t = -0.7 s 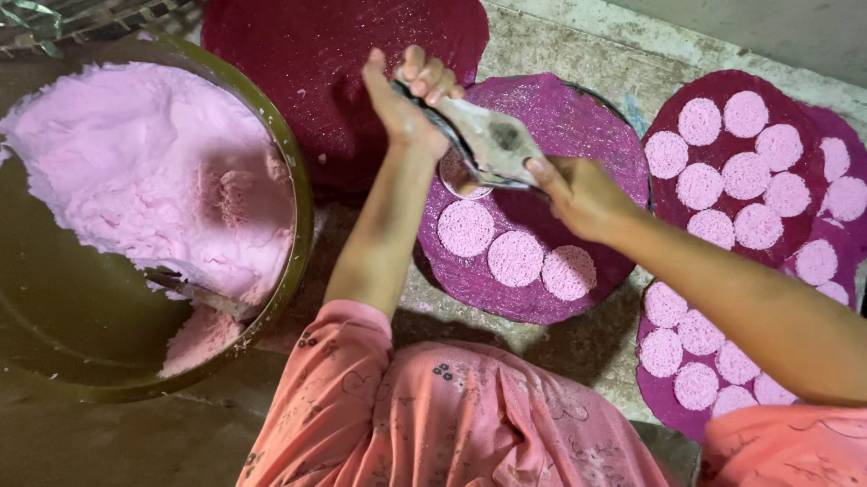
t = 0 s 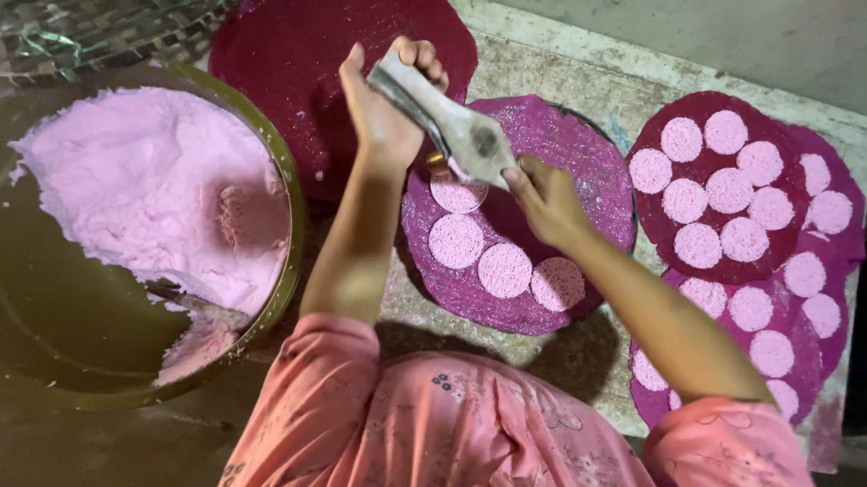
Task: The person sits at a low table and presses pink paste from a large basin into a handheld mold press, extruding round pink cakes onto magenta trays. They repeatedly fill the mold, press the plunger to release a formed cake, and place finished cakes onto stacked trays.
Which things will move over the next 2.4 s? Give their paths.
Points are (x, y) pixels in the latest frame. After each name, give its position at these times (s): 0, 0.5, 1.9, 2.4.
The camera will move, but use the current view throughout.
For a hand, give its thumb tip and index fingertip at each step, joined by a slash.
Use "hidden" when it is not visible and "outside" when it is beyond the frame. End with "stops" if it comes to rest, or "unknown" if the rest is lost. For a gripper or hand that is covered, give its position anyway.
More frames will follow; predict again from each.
metal hand press with brass cylinder: (454, 129) (628, 183) (285, 441) (58, 276)
thin metal ring mold: (458, 188) (459, 179) (480, 144) (480, 144)
left hand: (358, 45)/(405, 67) (473, 207)/(446, 137) (217, 373)/(238, 343) (89, 309)/(112, 284)
right hand: (505, 167)/(514, 187) (649, 269)/(603, 241) outside/(351, 461) (162, 231)/(113, 190)

